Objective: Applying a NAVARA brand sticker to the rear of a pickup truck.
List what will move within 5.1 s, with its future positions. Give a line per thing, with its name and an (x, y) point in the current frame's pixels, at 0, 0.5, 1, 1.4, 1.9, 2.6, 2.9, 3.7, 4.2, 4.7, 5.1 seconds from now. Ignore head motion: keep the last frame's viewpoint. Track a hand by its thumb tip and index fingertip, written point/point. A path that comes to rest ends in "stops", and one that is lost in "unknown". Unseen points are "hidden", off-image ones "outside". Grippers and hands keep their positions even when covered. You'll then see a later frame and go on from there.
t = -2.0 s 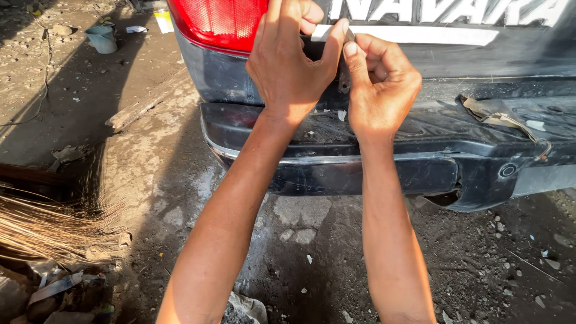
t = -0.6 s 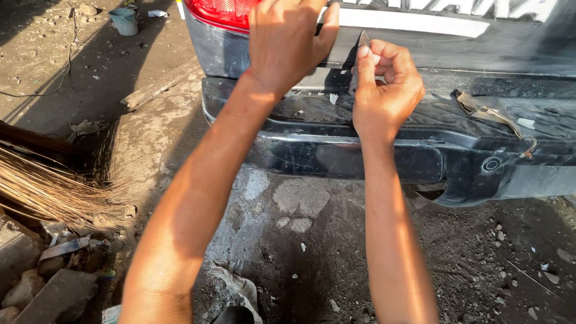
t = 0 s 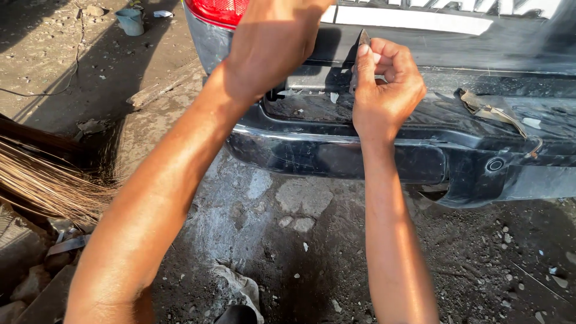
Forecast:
small pointed metal blade: (361, 53) (361, 55) (362, 36) (323, 40) (318, 32) (314, 30) (314, 30) (312, 38) (319, 34) (317, 27) (316, 24)
left hand: (310, 20)/outside (301, 48)/(320, 3) (299, 54)/(321, 21) (299, 62)/(309, 20) (294, 60)/(302, 24) (296, 66)/(306, 34) (296, 68)/(306, 36) (293, 68)/(301, 44) (295, 67)/(306, 38) (294, 63)/(305, 31) (294, 62)/(303, 30)
right hand: (365, 46)/(370, 48) (365, 46)/(369, 48) (357, 42)/(371, 36) (320, 55)/(332, 37) (317, 49)/(324, 33) (312, 48)/(313, 30) (312, 49)/(313, 31) (310, 54)/(310, 39) (314, 55)/(318, 37) (314, 48)/(318, 26) (314, 44)/(313, 29)

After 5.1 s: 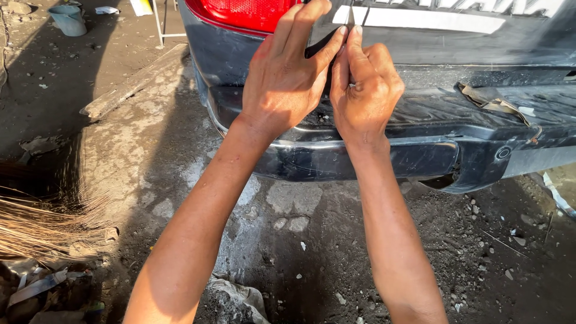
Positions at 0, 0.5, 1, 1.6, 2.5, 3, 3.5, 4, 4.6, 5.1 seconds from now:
small pointed metal blade: (351, 23) (375, 53) (377, 54) (375, 54) (359, 39) (352, 37) (346, 36) (348, 39) (363, 35) (357, 34)
left hand: (322, 63)/(336, 29) (318, 45)/(333, 15) (333, 25)/(340, 0) (329, 41)/(337, 13) (345, 39)/(299, 47) (344, 41)/(298, 50) (340, 41)/(299, 43) (339, 46)/(301, 42) (344, 50)/(297, 46) (342, 47)/(299, 47)
right hand: (346, 44)/(349, 29) (368, 70)/(384, 52) (372, 69)/(387, 52) (370, 70)/(386, 51) (355, 55)/(367, 36) (346, 55)/(357, 38) (342, 55)/(348, 35) (341, 61)/(348, 40) (364, 54)/(373, 32) (360, 52)/(363, 36)

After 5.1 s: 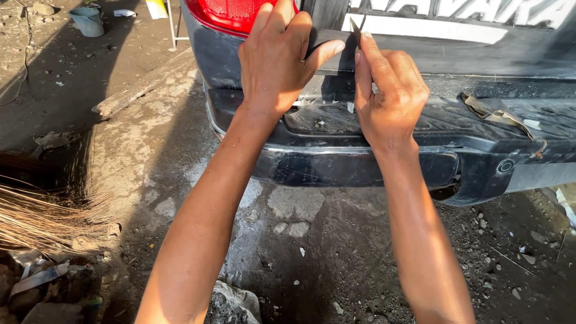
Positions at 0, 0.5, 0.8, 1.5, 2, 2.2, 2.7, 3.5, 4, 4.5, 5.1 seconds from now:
small pointed metal blade: (357, 35) (355, 35) (355, 36) (357, 46) (356, 43) (354, 46) (362, 44) (368, 44) (370, 30) (385, 17) (357, 37)
left hand: (343, 48)/(298, 47) (342, 48)/(300, 43) (342, 48)/(301, 40) (339, 35)/(297, 52) (343, 30)/(298, 50) (343, 34)/(295, 52) (346, 34)/(297, 53) (328, 28)/(323, 23) (330, 33)/(312, 32) (337, 29)/(311, 33) (339, 27)/(311, 35)
right hand: (361, 54)/(364, 37) (360, 52)/(359, 38) (359, 55)/(354, 43) (361, 60)/(363, 43) (359, 58)/(364, 43) (357, 61)/(365, 42) (364, 56)/(371, 37) (368, 57)/(370, 46) (351, 26)/(370, 15) (377, 35)/(380, 18) (362, 53)/(367, 43)

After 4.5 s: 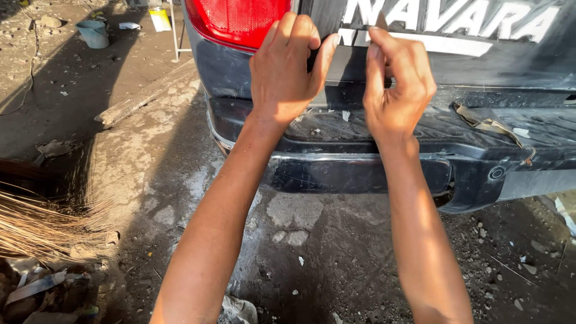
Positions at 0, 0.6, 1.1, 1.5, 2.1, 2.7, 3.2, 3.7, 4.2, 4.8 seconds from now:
small pointed metal blade: (381, 27) (354, 45) (354, 44) (353, 52) (356, 48) (354, 45) (352, 46) (351, 50) (359, 56) (357, 58)
left hand: (336, 37)/(312, 41) (338, 36)/(312, 43) (338, 36)/(312, 43) (337, 35)/(309, 45) (348, 54)/(307, 49) (347, 52)/(309, 42) (345, 54)/(309, 40) (344, 57)/(310, 43) (345, 48)/(310, 49) (331, 42)/(327, 39)
right hand: (374, 43)/(376, 28) (360, 60)/(364, 50) (356, 60)/(357, 52) (355, 67)/(355, 63) (352, 63)/(362, 50) (348, 62)/(356, 49) (348, 63)/(354, 52) (346, 67)/(349, 55) (353, 70)/(361, 60) (359, 69)/(364, 57)

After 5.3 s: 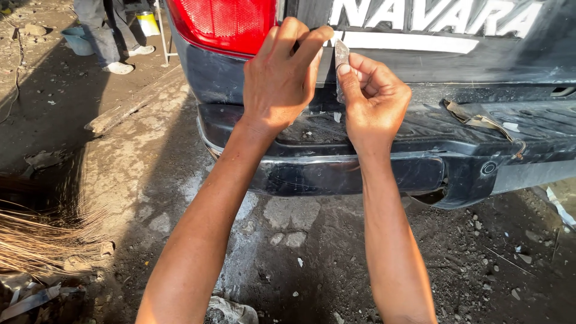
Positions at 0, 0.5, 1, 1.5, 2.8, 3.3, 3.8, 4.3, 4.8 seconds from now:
small pointed metal blade: (342, 65) (345, 63) (355, 57) (340, 68) (341, 51) (341, 55) (362, 59) (377, 57) (359, 51)
left hand: (318, 53)/(329, 30) (310, 57)/(335, 30) (310, 35)/(306, 32) (300, 46)/(312, 20) (307, 60)/(326, 30) (312, 58)/(331, 28) (315, 64)/(340, 33) (317, 71)/(356, 33) (325, 71)/(345, 47)
right hand: (344, 65)/(345, 56) (348, 66)/(350, 53) (354, 66)/(355, 57) (346, 81)/(345, 30) (335, 63)/(341, 60) (337, 67)/(342, 65) (361, 64)/(365, 58) (373, 64)/(387, 46) (356, 63)/(368, 47)

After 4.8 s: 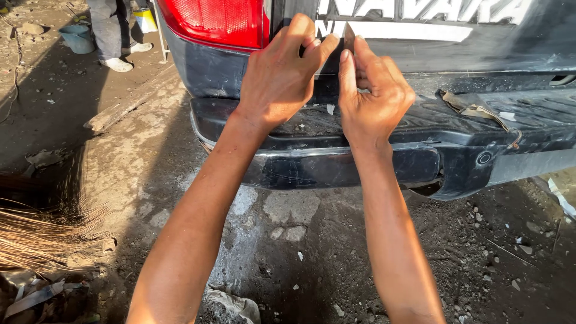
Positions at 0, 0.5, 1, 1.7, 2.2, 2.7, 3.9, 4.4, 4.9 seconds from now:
small pointed metal blade: (349, 41) (344, 37) (341, 42) (340, 49) (339, 63) (345, 61) (347, 54) (356, 46) (351, 47)
left hand: (316, 63)/(335, 37) (319, 65)/(335, 40) (320, 68)/(334, 48) (321, 71)/(331, 61) (313, 56)/(334, 32) (305, 61)/(336, 31) (326, 36)/(323, 14) (331, 26)/(316, 22) (337, 28)/outside
right hand: (346, 53)/(357, 37) (340, 52)/(349, 34) (337, 57)/(342, 41) (337, 62)/(339, 52) (339, 61)/(345, 50) (345, 59)/(342, 49) (348, 52)/(348, 44) (360, 48)/(358, 38) (353, 53)/(357, 47)

